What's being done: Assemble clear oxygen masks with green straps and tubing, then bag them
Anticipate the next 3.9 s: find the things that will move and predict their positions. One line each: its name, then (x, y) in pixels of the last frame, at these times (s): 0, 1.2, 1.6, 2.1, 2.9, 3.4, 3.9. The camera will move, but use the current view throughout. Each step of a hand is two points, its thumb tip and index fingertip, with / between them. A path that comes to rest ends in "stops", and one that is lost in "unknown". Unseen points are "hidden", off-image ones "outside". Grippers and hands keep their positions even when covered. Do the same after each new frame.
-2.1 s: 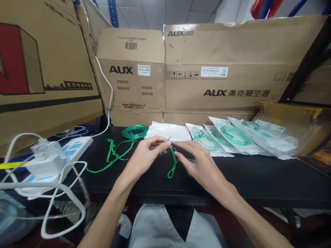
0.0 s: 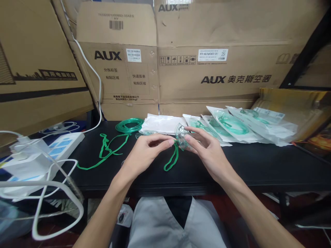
clear oxygen mask: (182, 137) (175, 138) (178, 146) (182, 150) (184, 157) (185, 143) (189, 145)
green elastic strap: (173, 156) (173, 159) (176, 161) (183, 158) (182, 159) (180, 156) (177, 157)
left hand: (176, 142)/(177, 141) (180, 143)/(179, 154) (179, 146)/(178, 156) (180, 151)/(180, 160) (182, 151)/(177, 161) (176, 148)/(180, 146) (159, 148)/(159, 149)
right hand: (187, 137)/(184, 129) (184, 146)/(179, 150) (189, 144)/(183, 150) (201, 135)/(197, 138) (184, 147)/(182, 147) (182, 149)/(181, 136) (186, 154)/(181, 141)

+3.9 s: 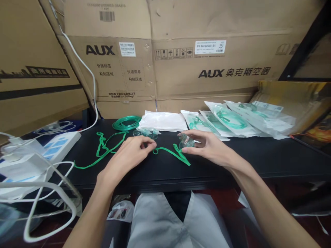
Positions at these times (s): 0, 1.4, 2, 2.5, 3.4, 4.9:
clear oxygen mask: (186, 141) (179, 152) (179, 139) (179, 140) (179, 142) (176, 146)
green elastic strap: (175, 154) (171, 154) (175, 152) (173, 154) (170, 154) (171, 145)
left hand: (156, 144)/(156, 146) (165, 137)/(167, 135) (170, 138)/(170, 132) (170, 138)/(170, 132) (170, 136)/(170, 139) (178, 145)/(176, 141)
right hand: (183, 150)/(179, 137) (176, 157)/(174, 150) (184, 148)/(176, 132) (183, 148)/(176, 133) (181, 155)/(174, 132) (180, 140)/(179, 141)

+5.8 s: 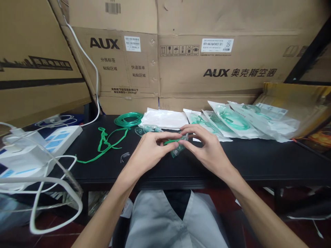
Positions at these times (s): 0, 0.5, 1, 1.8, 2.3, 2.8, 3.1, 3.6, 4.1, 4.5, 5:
clear oxygen mask: (178, 145) (180, 148) (176, 146) (175, 150) (177, 138) (189, 130) (177, 134) (184, 131) (179, 130) (189, 128) (204, 116)
green elastic strap: (172, 143) (173, 143) (176, 140) (176, 141) (170, 139) (175, 133) (173, 151) (171, 141) (173, 149) (178, 140) (176, 133)
left hand: (179, 143)/(182, 137) (180, 145)/(185, 138) (177, 143)/(177, 139) (176, 143)/(174, 143) (175, 130)/(168, 123) (170, 128)/(171, 132) (173, 136)/(174, 125) (171, 130)/(172, 127) (175, 136)/(182, 136) (164, 132)/(170, 127) (162, 135)/(161, 137)
right hand: (182, 141)/(180, 137) (187, 140)/(182, 142) (197, 133)/(192, 136) (200, 132)/(194, 135) (178, 138)/(184, 137) (189, 133)/(192, 122) (186, 140)/(180, 129) (192, 133)/(186, 124) (179, 136)/(177, 127) (190, 129)/(189, 121) (209, 124)/(204, 111)

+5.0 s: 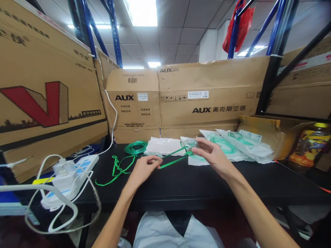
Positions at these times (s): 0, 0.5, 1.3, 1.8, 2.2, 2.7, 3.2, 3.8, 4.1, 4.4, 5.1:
clear oxygen mask: (188, 147) (186, 164) (184, 169) (186, 170) (185, 170) (190, 170) (212, 172) (214, 172) stops
green elastic strap: (172, 158) (168, 171) (170, 176) (171, 176) (172, 176) (177, 175) (198, 176) stops
coiled green tubing: (137, 147) (137, 147) (139, 146) (135, 141) (134, 134) (137, 118) (170, 182) (168, 183) (168, 184) (172, 184) (168, 181)
left hand: (163, 160)/(163, 162) (157, 166)/(156, 165) (144, 150)/(142, 147) (134, 135)/(130, 138) (130, 127)/(127, 132) (130, 100)/(128, 106) (165, 193)/(167, 187) (159, 177)/(158, 178) (158, 175)/(159, 173) (160, 180)/(161, 186) (166, 184)/(166, 184)
right hand: (191, 152)/(190, 143) (188, 169)/(186, 161) (182, 177)/(179, 165) (183, 177)/(179, 165) (183, 177)/(179, 164) (188, 177)/(185, 164) (210, 178)/(207, 164) (185, 201)/(183, 202) (186, 198)/(183, 204) (179, 192)/(180, 195) (177, 189)/(171, 189)

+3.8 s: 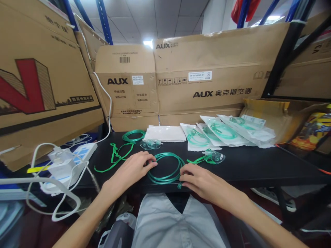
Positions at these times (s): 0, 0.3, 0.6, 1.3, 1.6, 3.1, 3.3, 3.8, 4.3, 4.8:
clear oxygen mask: (214, 156) (214, 156) (214, 156) (214, 156) (212, 156) hidden (189, 155) (185, 153) stops
green elastic strap: (198, 161) (198, 161) (198, 161) (198, 161) (198, 160) hidden (187, 162) (181, 161) (188, 162) (190, 161)
coiled green tubing: (166, 168) (166, 169) (170, 169) (166, 166) (166, 165) (165, 161) (165, 160) (166, 158) stops
left hand: (157, 162)/(155, 164) (156, 161)/(157, 159) (158, 165)/(159, 171) (164, 169)/(164, 169) (169, 167)/(170, 165) (173, 153)/(175, 153) (174, 154)/(175, 154) (174, 155)/(176, 155) (175, 154)/(177, 155) (175, 151)/(174, 161)
right hand: (183, 185)/(180, 185) (184, 182)/(181, 187) (177, 176)/(177, 179) (175, 174)/(169, 174) (201, 152)/(200, 145) unknown

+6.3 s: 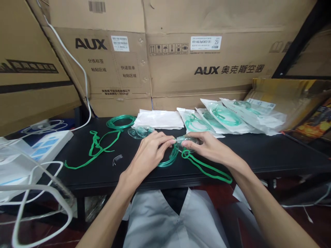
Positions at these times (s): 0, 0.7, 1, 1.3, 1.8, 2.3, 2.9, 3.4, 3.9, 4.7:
green elastic strap: (206, 167) (193, 175) (191, 176) (190, 177) (191, 177) (193, 177) (194, 174) (195, 177) (195, 178) (190, 179)
left hand: (174, 141)/(177, 145) (173, 140)/(176, 141) (170, 142)/(174, 147) (168, 144)/(170, 152) (174, 143)/(172, 153) (176, 145)/(176, 156) (172, 146)/(174, 155) (170, 145)/(174, 154) (176, 144)/(179, 144) (170, 146)/(175, 153)
right hand: (182, 143)/(184, 148) (184, 142)/(188, 152) (182, 145)/(191, 153) (181, 146)/(184, 150) (182, 148)/(179, 139) (183, 151)/(178, 140) (182, 152)/(177, 137) (180, 150)/(177, 138) (184, 147)/(182, 140) (180, 149)/(185, 152)

